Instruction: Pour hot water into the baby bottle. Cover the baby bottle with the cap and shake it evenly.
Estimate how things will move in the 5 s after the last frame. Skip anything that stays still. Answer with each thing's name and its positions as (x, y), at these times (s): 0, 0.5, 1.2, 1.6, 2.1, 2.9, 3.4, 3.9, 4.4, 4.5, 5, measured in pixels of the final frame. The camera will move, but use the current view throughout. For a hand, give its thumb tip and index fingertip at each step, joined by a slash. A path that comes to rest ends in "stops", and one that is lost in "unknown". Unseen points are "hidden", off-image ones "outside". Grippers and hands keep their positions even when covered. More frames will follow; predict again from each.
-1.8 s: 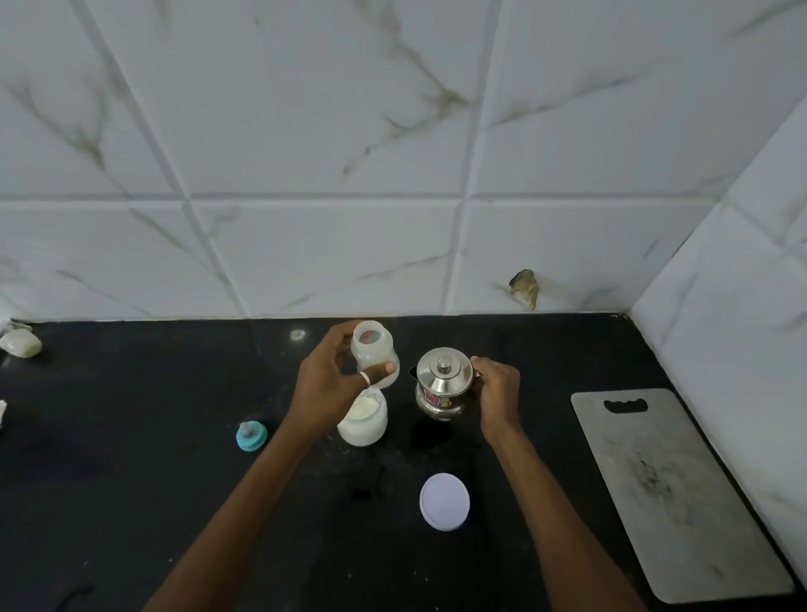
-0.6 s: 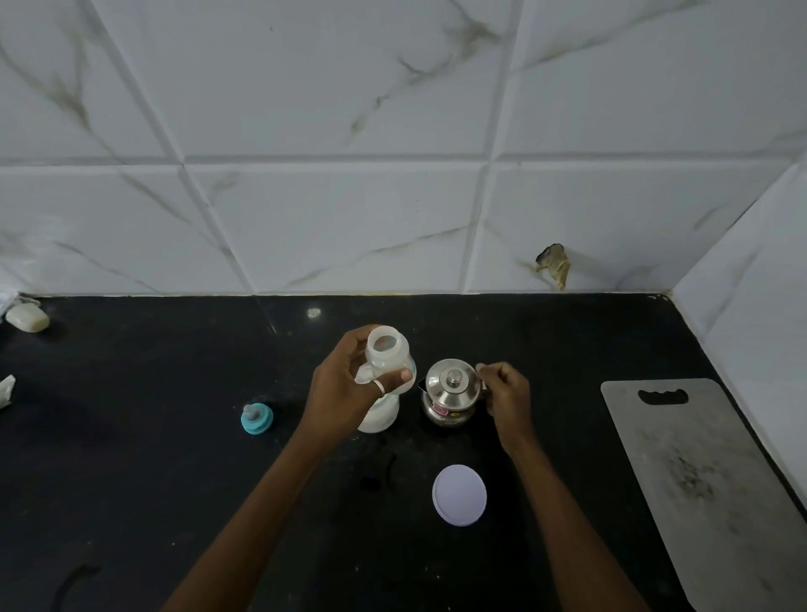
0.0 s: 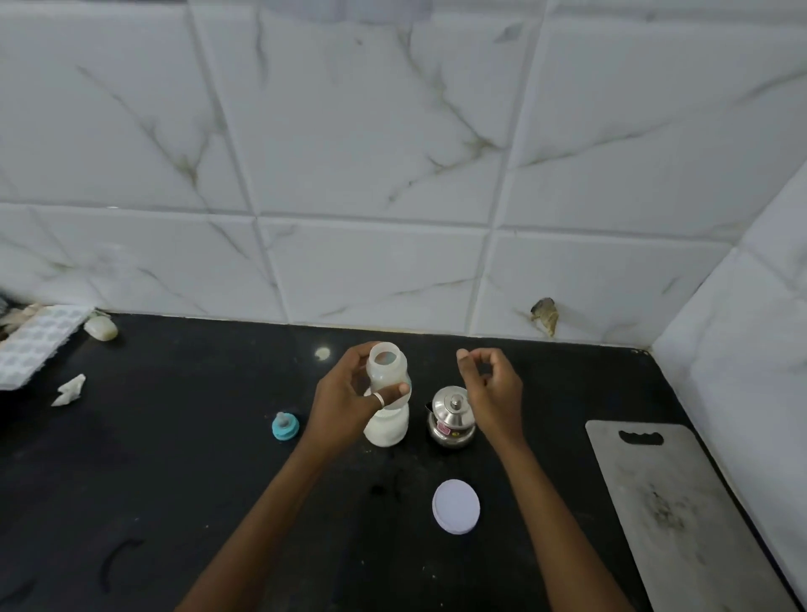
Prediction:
clear baby bottle: (388, 375) (280, 378) (235, 388) (235, 385) (264, 352) (358, 254) (347, 264) (340, 258) (341, 254) (339, 253) (348, 250)
blue bottle cap with nipple: (285, 427) (285, 427) (279, 424) (280, 424) (315, 364) (360, 183) (345, 200) (342, 192) (342, 190) (344, 192) (349, 186)
left hand: (404, 389)/(386, 350) (299, 388)/(277, 349) (246, 400)/(235, 368) (248, 397)/(237, 366) (279, 363)/(265, 329) (377, 248)/(372, 213) (363, 254)/(354, 214) (357, 249)/(351, 213) (355, 242)/(352, 210) (356, 238)/(352, 206) (365, 234)/(358, 202)
right hand: (462, 352)/(466, 364) (342, 359)/(353, 347) (267, 437)/(277, 403) (279, 434)/(277, 406) (312, 375)/(312, 338) (376, 189)/(340, 161) (343, 209)/(328, 179) (322, 209)/(331, 168) (338, 199)/(329, 169) (339, 199)/(332, 170) (330, 194)/(347, 161)

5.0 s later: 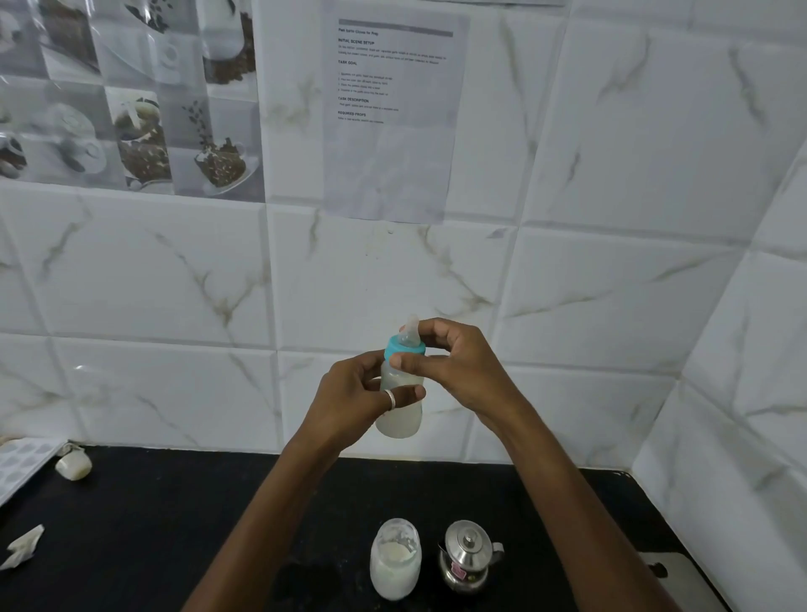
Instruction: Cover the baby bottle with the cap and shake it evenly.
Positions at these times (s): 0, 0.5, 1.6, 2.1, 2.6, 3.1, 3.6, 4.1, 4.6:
left hand: (419, 385)/(407, 356) (421, 390)/(406, 363) (419, 384)/(399, 355) (408, 393)/(396, 362) (415, 390)/(400, 361) (420, 392)/(402, 363) (415, 397)/(406, 372) (421, 393)/(405, 363) (413, 403)/(411, 373)
right hand: (395, 355)/(403, 328) (395, 360)/(401, 335) (405, 356)/(407, 323) (382, 367)/(406, 332) (390, 363)/(408, 333) (403, 363)/(398, 330) (384, 361)/(403, 334) (400, 361)/(405, 334) (402, 369)/(392, 338)

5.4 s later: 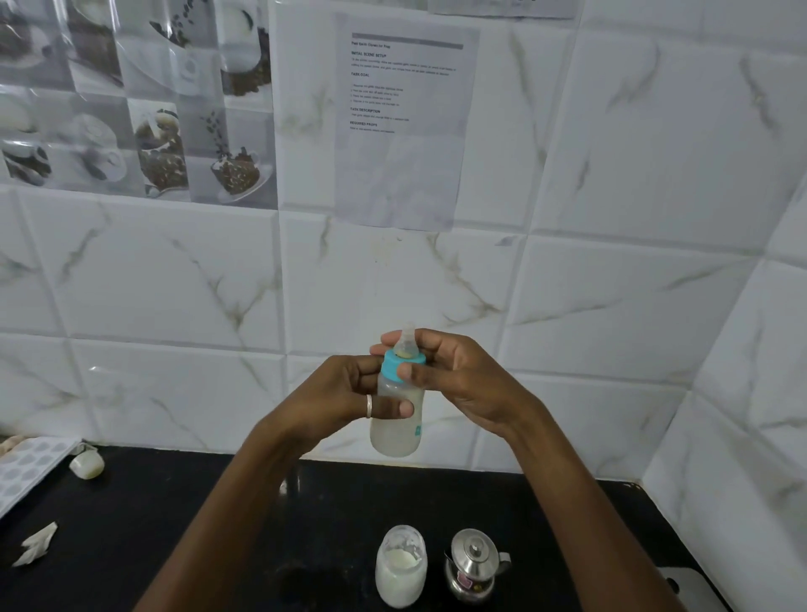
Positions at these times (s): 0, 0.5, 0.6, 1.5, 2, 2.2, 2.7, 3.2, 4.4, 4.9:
clear baby bottle: (397, 414) (396, 403) (396, 404) (399, 403) (460, 333) (411, 346) (390, 343) (400, 338) (457, 284) (408, 310)
blue bottle cap with nipple: (403, 362) (406, 363) (409, 365) (412, 366) (502, 309) (447, 312) (424, 304) (438, 301) (503, 276) (448, 281)
left hand: (405, 405)/(412, 375) (408, 399)/(400, 370) (401, 397)/(396, 373) (406, 400)/(399, 355) (353, 364)/(347, 345) (332, 354)/(334, 341) (327, 356)/(330, 344) (338, 351)/(340, 339) (331, 332)/(334, 323) (327, 319)/(331, 312)
right hand: (400, 366)/(388, 340) (387, 362)/(402, 338) (390, 363)/(408, 339) (382, 382)/(401, 365) (480, 303)/(470, 303) (430, 314)/(421, 309) (407, 309)/(400, 305) (423, 306)/(413, 299) (481, 262)/(455, 267) (434, 274)/(415, 283)

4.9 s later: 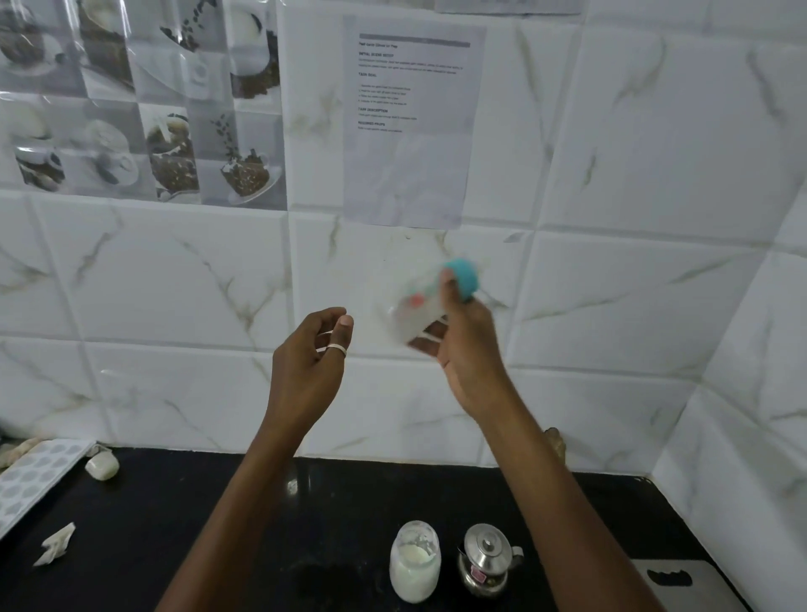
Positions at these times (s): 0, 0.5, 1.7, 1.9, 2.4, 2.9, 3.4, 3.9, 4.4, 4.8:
clear baby bottle: (422, 307) (404, 333) (380, 356) (471, 292) (447, 306) (414, 342) (472, 310) (469, 302) (425, 345) (415, 354)
blue bottle cap with nipple: (462, 278) (438, 303) (415, 320) (517, 286) (493, 284) (447, 307) (514, 293) (512, 288) (455, 307) (442, 316)
left hand: (342, 317)/(346, 310) (343, 311)/(346, 308) (335, 325)/(339, 319) (325, 329)/(329, 322) (324, 333)/(327, 326) (330, 332)/(331, 325) (321, 330)/(320, 322) (322, 330)/(322, 322) (320, 331)/(323, 325) (314, 329)/(317, 325)
right hand: (448, 271)/(429, 280) (422, 303)/(413, 305) (394, 326)/(395, 316) (497, 278)/(469, 271) (447, 292)/(446, 284) (413, 328)/(416, 312) (482, 296)/(471, 290) (478, 292)/(464, 283) (427, 326)/(426, 317) (416, 335)/(418, 323)

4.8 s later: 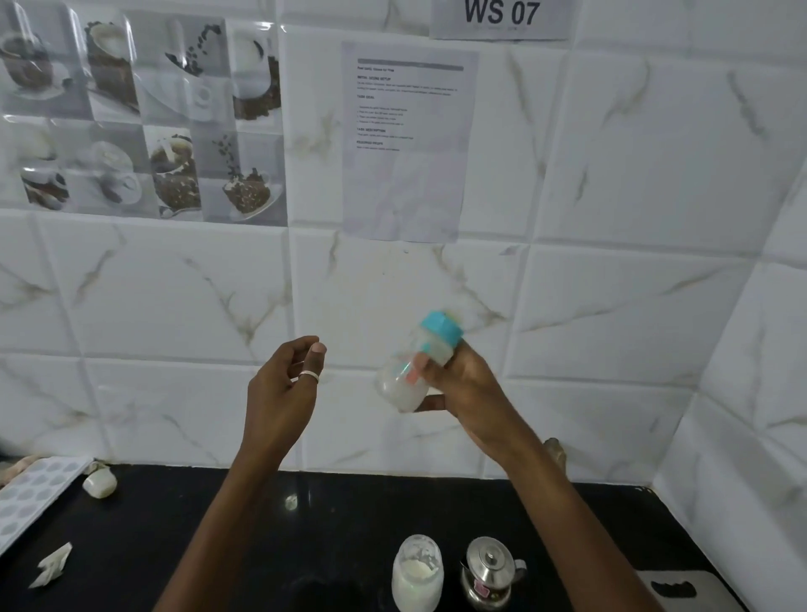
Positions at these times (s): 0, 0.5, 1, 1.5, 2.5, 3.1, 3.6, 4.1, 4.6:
clear baby bottle: (415, 367) (437, 341) (476, 309) (445, 319) (472, 297) (420, 340) (454, 308) (478, 303) (415, 337)
blue bottle cap with nipple: (441, 329) (470, 306) (518, 289) (481, 288) (514, 269) (443, 296) (492, 273) (523, 281) (445, 296)
left hand: (315, 343)/(319, 340) (317, 344)/(320, 338) (317, 344)/(320, 338) (319, 342)/(322, 336) (320, 338)/(323, 331) (325, 337)/(328, 331) (327, 336)/(329, 329) (326, 336)/(328, 329) (333, 336)/(333, 329)
right hand: (416, 349)/(418, 336) (443, 327)/(440, 307) (482, 299)/(476, 286) (450, 305)/(446, 293) (484, 284)/(471, 275) (424, 320)/(425, 303) (470, 286)/(457, 279) (489, 293)/(479, 278) (427, 318)/(424, 303)

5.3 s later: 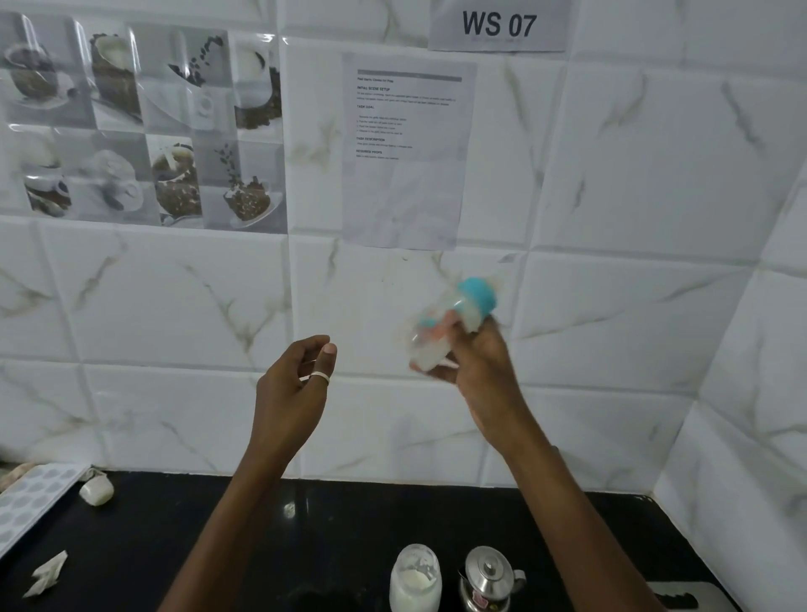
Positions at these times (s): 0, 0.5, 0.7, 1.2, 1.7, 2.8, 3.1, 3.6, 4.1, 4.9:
clear baby bottle: (444, 332) (432, 343) (478, 309) (416, 354) (452, 330) (439, 339) (426, 350) (470, 322) (442, 341) (442, 351)
blue bottle cap with nipple: (478, 295) (463, 304) (523, 288) (443, 311) (487, 298) (469, 299) (451, 308) (512, 298) (476, 307) (476, 314)
right hand: (451, 315)/(446, 305) (443, 321)/(439, 308) (494, 296)/(478, 287) (428, 333)/(423, 318) (467, 313)/(455, 303) (451, 317)/(444, 305) (435, 330)/(429, 319) (487, 305)/(471, 299) (453, 325)/(443, 312) (457, 321)/(443, 324)

